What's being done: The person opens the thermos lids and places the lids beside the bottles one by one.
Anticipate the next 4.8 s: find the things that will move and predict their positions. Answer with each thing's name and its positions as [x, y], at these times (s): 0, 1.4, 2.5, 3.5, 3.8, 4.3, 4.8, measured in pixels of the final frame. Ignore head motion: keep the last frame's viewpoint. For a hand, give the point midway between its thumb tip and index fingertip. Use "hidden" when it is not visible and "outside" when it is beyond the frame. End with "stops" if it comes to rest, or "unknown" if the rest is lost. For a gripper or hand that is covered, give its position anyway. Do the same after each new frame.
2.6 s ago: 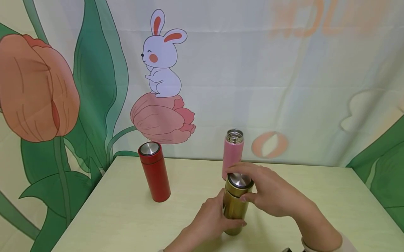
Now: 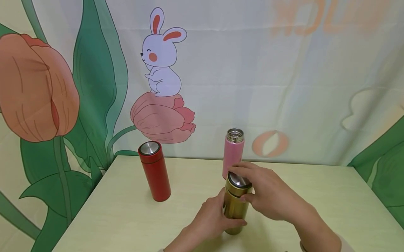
gold thermos lid: [239, 183] [238, 180] [238, 180] [255, 175] [262, 177] [269, 189] [266, 199]
right hand: [228, 177] [224, 176] [225, 175] [238, 168] [245, 171] [252, 181] [248, 190]

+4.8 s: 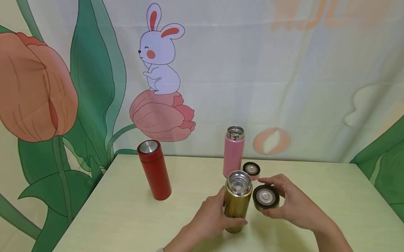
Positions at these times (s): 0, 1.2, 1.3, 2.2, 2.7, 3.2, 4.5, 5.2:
gold thermos bottle: [236, 206] [237, 205] [237, 205] [215, 186] [203, 171] [194, 160] [186, 154] [185, 155]
gold thermos lid: [266, 198] [258, 214] [258, 214] [243, 200] [229, 189] [217, 179] [205, 172] [208, 173]
left hand: [233, 197] [231, 202] [231, 202] [211, 184] [199, 172] [190, 161] [183, 154] [180, 155]
right hand: [249, 188] [247, 207] [247, 207] [233, 192] [219, 180] [211, 171] [201, 165] [205, 169]

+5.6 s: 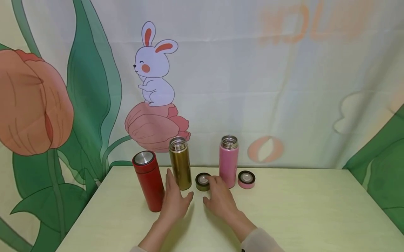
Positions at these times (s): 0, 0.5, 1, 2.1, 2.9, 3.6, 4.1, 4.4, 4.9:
red thermos with lid: [150, 182] [150, 182] [150, 182] [150, 182] [163, 186] [187, 193] [206, 197] [216, 201] [227, 208]
left hand: [179, 174] [178, 196] [156, 197] [155, 180] [166, 183] [188, 188] [205, 192] [214, 194] [224, 202]
right hand: [201, 180] [189, 189] [175, 193] [165, 191] [173, 190] [192, 194] [206, 197] [215, 201] [223, 206]

